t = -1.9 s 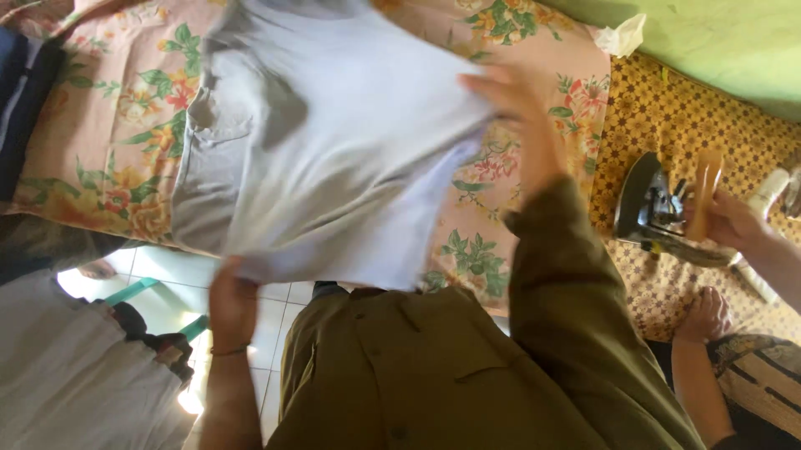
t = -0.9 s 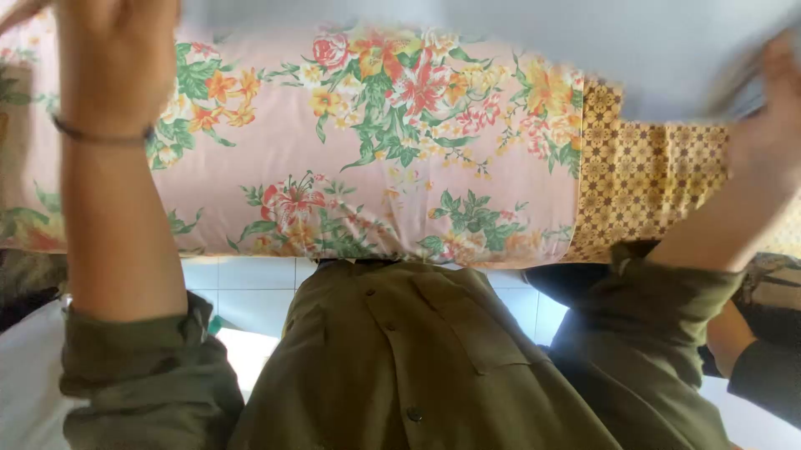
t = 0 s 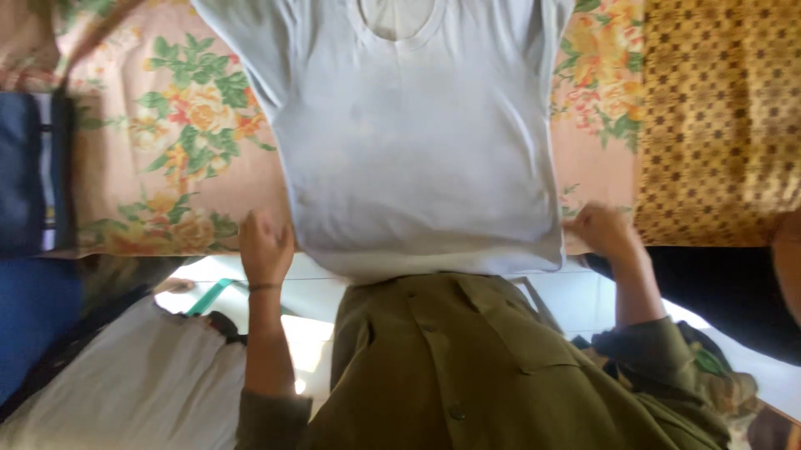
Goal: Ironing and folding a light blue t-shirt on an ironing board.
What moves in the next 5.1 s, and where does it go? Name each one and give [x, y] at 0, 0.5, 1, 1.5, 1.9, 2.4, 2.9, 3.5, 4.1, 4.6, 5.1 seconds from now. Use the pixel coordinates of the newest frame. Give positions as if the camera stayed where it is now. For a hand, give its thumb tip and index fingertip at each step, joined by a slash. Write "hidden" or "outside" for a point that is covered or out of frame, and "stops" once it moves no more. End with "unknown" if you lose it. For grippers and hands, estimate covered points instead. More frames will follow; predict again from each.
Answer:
light blue t-shirt: [419, 144] [441, 134] [452, 127] [448, 119] [425, 145] [432, 155] [431, 138] [456, 149] [442, 161] [415, 173] [412, 147]
black iron with wooden handle and taped hose: [764, 82] [764, 82] [764, 82] [764, 82] [764, 82] [764, 82] [764, 82] [764, 82] [764, 82] [743, 124] [607, 78]
left hand: [289, 224]/[273, 220] [332, 107]/[314, 72] [329, 102]/[300, 73] [303, 124]/[288, 120] [298, 191]/[293, 199] [294, 219]/[287, 225] [296, 65]/[293, 60] outside [368, 71]/[348, 19] [250, 124]/[221, 120] [281, 148]/[272, 151]
right hand: [562, 221]/[576, 220] [578, 41]/[576, 20] [600, 36]/[606, 10] [565, 91]/[586, 57] [546, 150]/[564, 153] [579, 190]/[579, 187] outside [628, 7]/outside [637, 41]/outside [773, 114]/outside [645, 55]/[651, 52]

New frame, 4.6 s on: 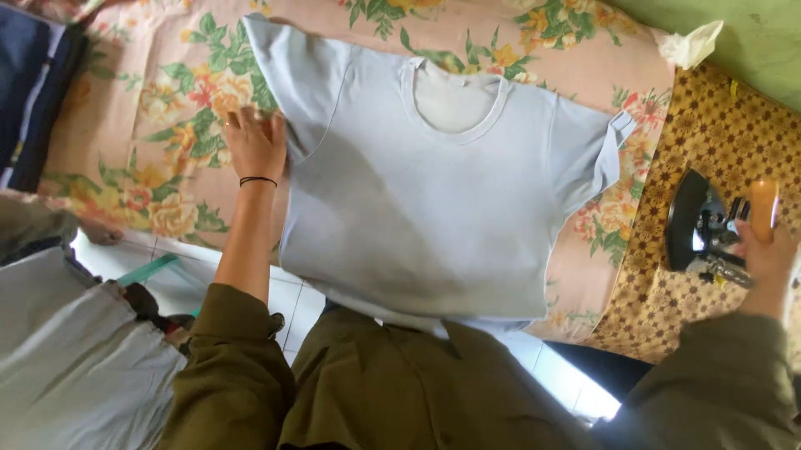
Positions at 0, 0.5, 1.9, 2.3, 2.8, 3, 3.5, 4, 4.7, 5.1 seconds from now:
light blue t-shirt: [425, 200] [428, 175] [409, 182] [421, 176] [425, 174] [430, 166] [419, 176] [423, 177] [431, 175] [440, 174]
black iron with wooden handle and taped hose: [713, 225] [620, 157] [382, 85] [489, 197] [532, 73] [541, 67] [493, 75] [488, 93] [431, 177] [553, 192]
left hand: [281, 115]/[252, 104] [302, 145]/[292, 146] [293, 143]/[292, 155] [289, 143]/[289, 154] [288, 146]/[287, 159] [290, 144]/[289, 155] [290, 142]/[289, 155] stops
right hand: [737, 222]/[759, 229] [650, 146]/[654, 145] [372, 68]/[411, 73] [498, 190]/[523, 190] [556, 28]/[565, 63] [568, 27]/[574, 61] [504, 35]/[518, 66] [504, 57]/[517, 88] [425, 170]/[453, 167] [562, 179]/[576, 195]

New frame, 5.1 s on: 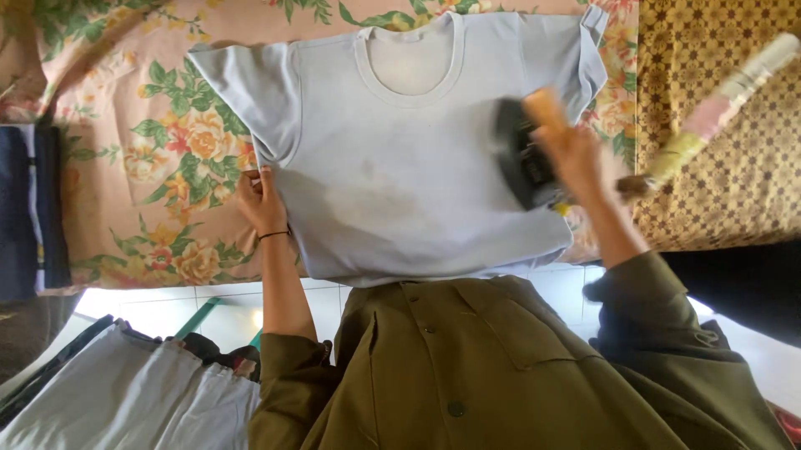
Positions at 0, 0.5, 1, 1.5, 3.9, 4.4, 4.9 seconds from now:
light blue t-shirt: [419, 162] [413, 169] [408, 162] [404, 175] hidden hidden [524, 118]
black iron with wooden handle and taped hose: [532, 153] [503, 83] [449, 54] [404, 93] hidden [700, 126] [700, 126]
right hand: [538, 137]/[556, 149] [509, 46]/[529, 66] [440, 17]/[463, 37] [375, 66]/[403, 56] unknown

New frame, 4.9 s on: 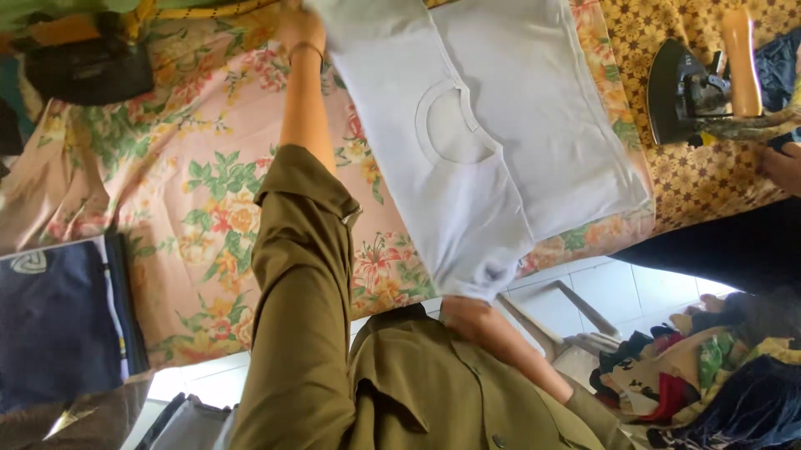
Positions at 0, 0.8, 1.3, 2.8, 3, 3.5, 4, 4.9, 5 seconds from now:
light blue t-shirt: [494, 138] [503, 145] [465, 150] [430, 87] [435, 89] [439, 78] [434, 73] [437, 103] [437, 103]
left hand: [298, 2]/outside [387, 85]/[394, 74] [237, 177]/[244, 168] [305, 88]/[303, 82] [289, 43]/[247, 3] [197, 2]/outside [312, 13]/outside [298, 79]/[271, 50] [302, 77]/[276, 49]
right hand: [458, 326]/[452, 315] [446, 283]/[443, 257] [371, 360]/[344, 318] outside outside outside outside outside outside

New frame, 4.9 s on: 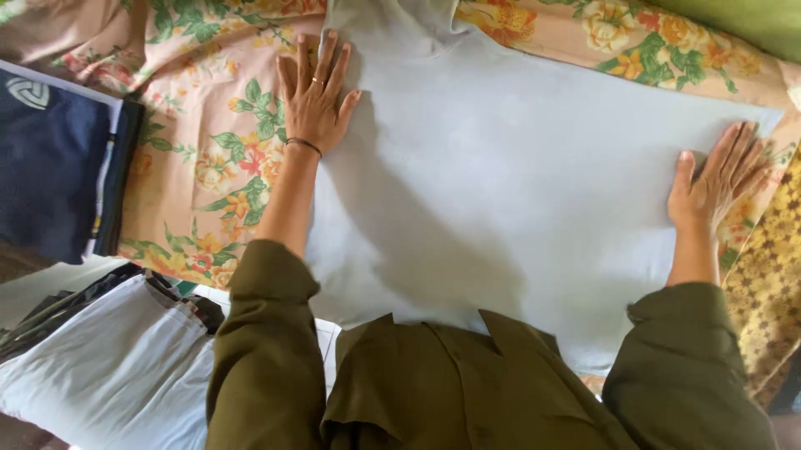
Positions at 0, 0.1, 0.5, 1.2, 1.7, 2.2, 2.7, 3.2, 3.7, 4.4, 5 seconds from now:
left hand: [358, 88]/[343, 41] [363, 91]/[350, 44] [351, 234]/[320, 199] [326, 261]/[295, 234] [337, 234]/[310, 200] [327, 217]/[294, 187] [346, 219]/[315, 182] [351, 215]/[319, 179] [349, 220]/[315, 184] [352, 217]/[320, 180] [351, 210]/[321, 174]
right hand: [685, 149]/[739, 122] [683, 155]/[739, 128] [626, 273]/[673, 251] [582, 332]/[621, 309] [564, 317]/[602, 298] [569, 310]/[602, 291] [573, 306]/[609, 290] [574, 298]/[609, 282] [574, 294]/[606, 276] [572, 298]/[604, 280] [529, 301]/[529, 307]

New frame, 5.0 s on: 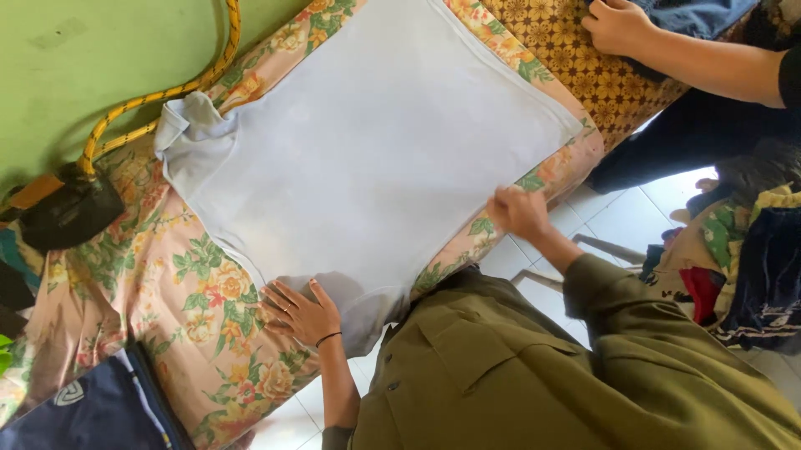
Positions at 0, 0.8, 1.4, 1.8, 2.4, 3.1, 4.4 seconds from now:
black iron with wooden handle and taped hose: hidden hidden hidden hidden outside outside [400, 235]
left hand: [311, 280]/[272, 281] [308, 281]/[269, 282] [312, 281]/[273, 283] [310, 280]/[273, 281] [332, 269]/[295, 268] [439, 242]/[405, 223] [324, 348]/[323, 349]
right hand: [492, 197]/[500, 201] [484, 199]/[505, 226] [485, 200]/[507, 226] [488, 205]/[504, 230] [516, 113]/[523, 113] outside [414, 257]/[436, 224]

